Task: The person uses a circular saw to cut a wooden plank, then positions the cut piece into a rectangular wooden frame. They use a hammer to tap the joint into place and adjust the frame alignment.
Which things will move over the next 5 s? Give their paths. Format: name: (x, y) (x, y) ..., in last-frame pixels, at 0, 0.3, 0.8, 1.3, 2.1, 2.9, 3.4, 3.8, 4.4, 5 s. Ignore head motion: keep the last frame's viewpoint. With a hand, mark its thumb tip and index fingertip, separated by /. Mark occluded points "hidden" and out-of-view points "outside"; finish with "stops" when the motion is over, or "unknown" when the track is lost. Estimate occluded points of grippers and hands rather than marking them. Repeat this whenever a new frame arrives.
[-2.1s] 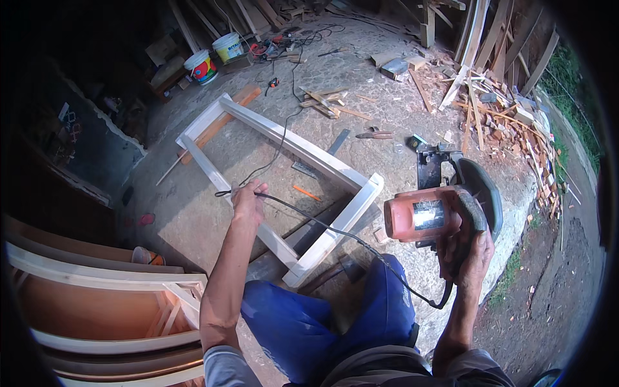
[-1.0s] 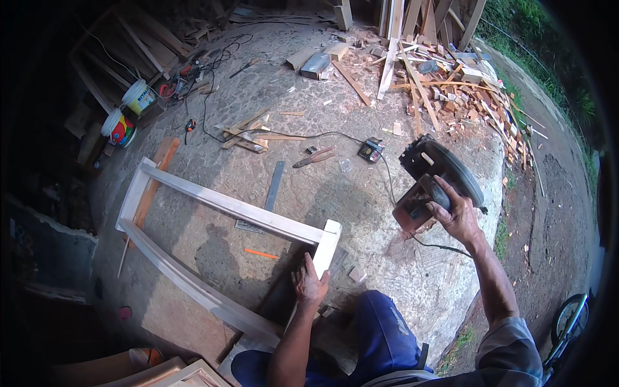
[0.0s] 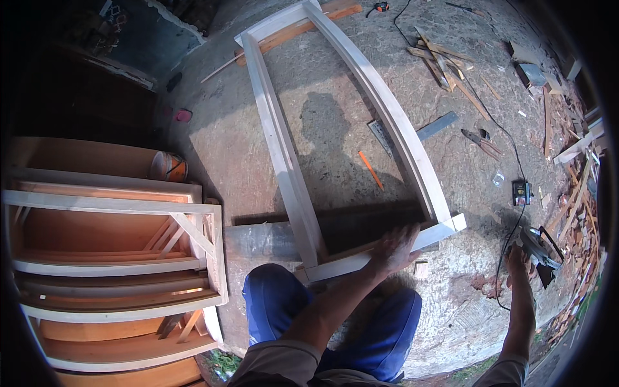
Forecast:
red circular saw: (534, 255) (530, 249) (521, 254) stops
rectangular pale wooden frame: (340, 145) (345, 148) (311, 148) (310, 146) (301, 149) (302, 145) (304, 149) (306, 149) (307, 151) (307, 142)
left hand: (418, 251)/(415, 224) (386, 262)/(379, 240) (338, 261)/(332, 242) (348, 259)/(334, 241) (349, 259)/(331, 235) (352, 258)/(333, 238) (351, 258)/(333, 239) (352, 258)/(333, 239) (350, 258)/(333, 239) (344, 257)/(327, 238)
right hand: (505, 258)/(515, 243) (498, 258)/(506, 248) (472, 250)/(480, 238) (412, 222)/(432, 209) (398, 234)/(417, 221) (404, 232)/(418, 220) (405, 234)/(419, 221) (403, 235)/(417, 223) (401, 235)/(417, 223) (391, 236)/(411, 223)

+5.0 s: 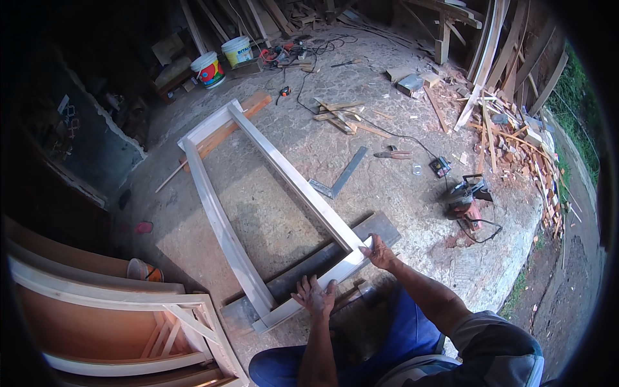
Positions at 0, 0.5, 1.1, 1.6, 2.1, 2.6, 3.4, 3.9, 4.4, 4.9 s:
rectangular pale wooden frame: (266, 213) (268, 218) (266, 213) (264, 201) (262, 196) (263, 207) stops
left hand: (334, 282)/(313, 277) (333, 283)/(312, 277) (330, 286)/(310, 281) (337, 269)/(325, 277) (324, 266)/(322, 276) (330, 268)/(326, 273) outside (200, 364)/(212, 362) (178, 253)/(188, 260) (164, 163)/(168, 174)
right hand: (361, 249)/(371, 235) (371, 240)/(369, 235) (360, 234)/(361, 236) (363, 237)/(363, 236) (366, 236)/(365, 236) (368, 237)/(368, 236) (436, 368)/(439, 367) (349, 278)/(351, 280) (349, 234)/(351, 239) (297, 186)/(299, 195)

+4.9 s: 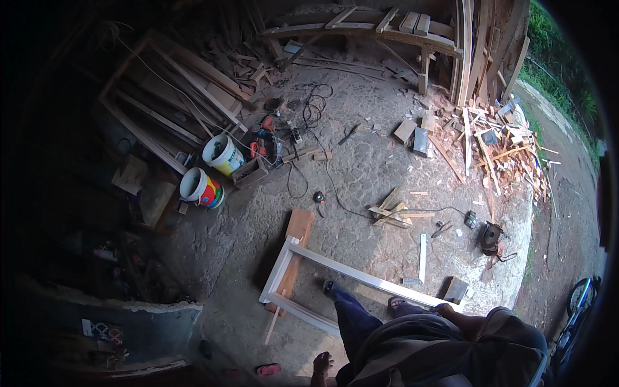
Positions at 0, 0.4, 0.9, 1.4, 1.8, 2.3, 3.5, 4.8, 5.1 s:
wooden-handled chisel: (349, 134) (349, 134) (349, 134) (349, 134) (357, 141) (342, 139) (298, 338) (296, 226) (299, 234)
left hand: (327, 350)/(328, 351) (271, 286)/(274, 287) (282, 258)/(285, 261) (314, 245)/(315, 251) (318, 245)/(319, 251) (329, 249)/(331, 255) (271, 333)/(284, 333) (303, 234)/(302, 230) (304, 243)/(302, 238)
right hand: (431, 311)/(431, 312) (405, 292)/(406, 297) (391, 226)/(394, 232) (356, 153)/(359, 156) (352, 149)/(358, 150) (348, 146)/(351, 147) (209, 262)/(212, 261) (291, 349)/(292, 347) (316, 355)/(317, 353)

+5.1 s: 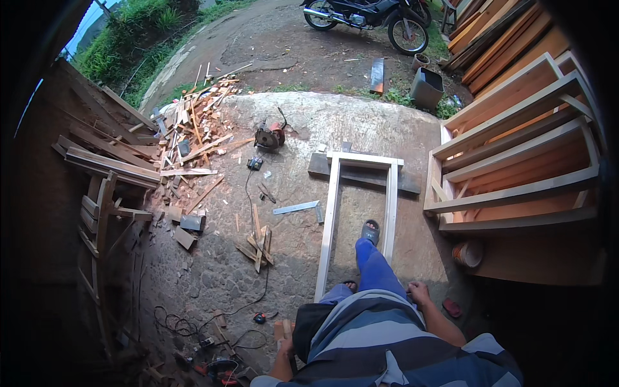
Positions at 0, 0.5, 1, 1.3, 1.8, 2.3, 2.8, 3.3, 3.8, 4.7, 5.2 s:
wooden-handled chisel: (288, 337) (293, 256) (300, 239) (308, 230) (295, 205) (303, 150) (305, 138) (309, 134) (299, 143) stops
wooden-handled hatchet: (348, 148) (348, 148) (348, 148) (348, 148) (348, 148) (348, 148) (348, 148) (356, 152) (356, 153) (318, 121) (301, 128)
left hand: (297, 330)/(293, 332) (299, 247)/(296, 254) (307, 233)/(302, 239) (316, 227)/(310, 233) (305, 204)/(299, 207) (314, 153)/(307, 153) (309, 135)/(304, 135) (310, 133)/(307, 131) (296, 140)/(295, 142) (300, 143)/(304, 147) (304, 140)/(305, 144)
right hand: (410, 284)/(408, 284) (430, 237)/(428, 240) (418, 218)/(416, 222) (428, 241)/(425, 243) (413, 221)/(411, 225) (384, 196)/(384, 198) (361, 155)/(360, 154) (360, 157)/(360, 155) (364, 158)/(364, 155) (319, 127)/(322, 124) (302, 133)/(302, 127)

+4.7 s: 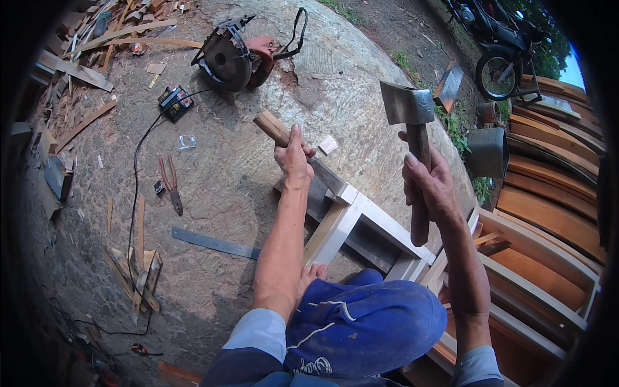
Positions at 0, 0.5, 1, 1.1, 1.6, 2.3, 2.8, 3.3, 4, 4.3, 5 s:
wooden-handled chisel: (295, 150) (302, 144) (298, 150) (295, 150) (300, 149) (301, 154) (299, 152) (316, 161) (298, 179) (236, 168) (235, 179)
wooden-handled hatchet: (416, 145) (343, 116) (284, 107) (266, 94) (278, 75) (289, 106) (279, 83) (386, 97) (329, 121) (395, 175) (376, 182)
left hand: (295, 124)/(296, 138) (307, 127)/(305, 137) (303, 130)/(300, 132) (301, 132)/(298, 136) (305, 132)/(304, 137) (303, 131)/(301, 139) (302, 131)/(302, 149) (326, 146)/(318, 142) (310, 163)/(309, 172) (245, 154)/(242, 164) (249, 162)/(242, 171)
right hand: (402, 164)/(403, 147) (339, 134)/(348, 115) (290, 110)/(288, 100) (273, 91)/(269, 83) (294, 79)/(273, 78) (292, 110)/(283, 108) (292, 101)/(280, 99) (374, 123)/(378, 102) (331, 142)/(343, 132) (399, 189)/(401, 181) (387, 196)/(383, 188)

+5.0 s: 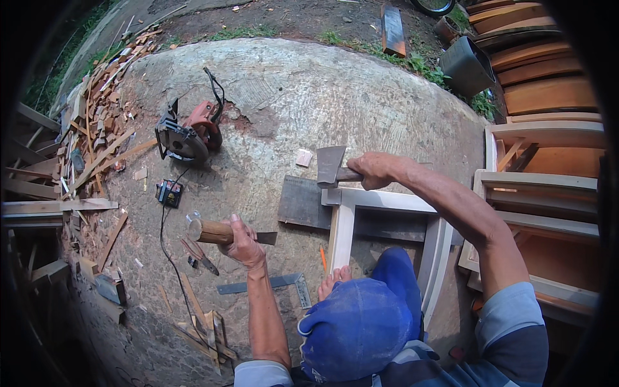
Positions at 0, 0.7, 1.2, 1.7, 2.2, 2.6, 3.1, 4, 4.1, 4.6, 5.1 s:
wooden-handled chisel: (228, 234) (308, 185) (300, 231) (299, 173) (391, 193) (385, 188) (378, 181) (378, 182) (378, 183) (374, 183) (372, 183)
wooden-handled hatchet: (350, 171) (378, 171) (404, 250) (403, 259) (424, 265) (424, 262) (461, 232) (456, 210) (449, 216) (449, 213) (444, 210)
left hand: (231, 217)/(231, 225) (316, 201)/(306, 179) (308, 229)/(306, 218) (317, 169)/(307, 157) (403, 197)/(407, 184) (398, 191)/(399, 181) (396, 180)/(389, 172) (393, 181)/(387, 173) (393, 183)/(387, 175) (390, 182)/(383, 176) (387, 182)/(381, 175)
right hand: (369, 177)/(363, 171) (369, 181)/(375, 175) (394, 251)/(400, 247) (391, 266)/(395, 258) (409, 278)/(414, 269) (416, 273)/(414, 265) (440, 244)/(447, 234) (494, 208)/(499, 197) (463, 218)/(474, 198) (475, 234)/(487, 216) (459, 232)/(467, 214)

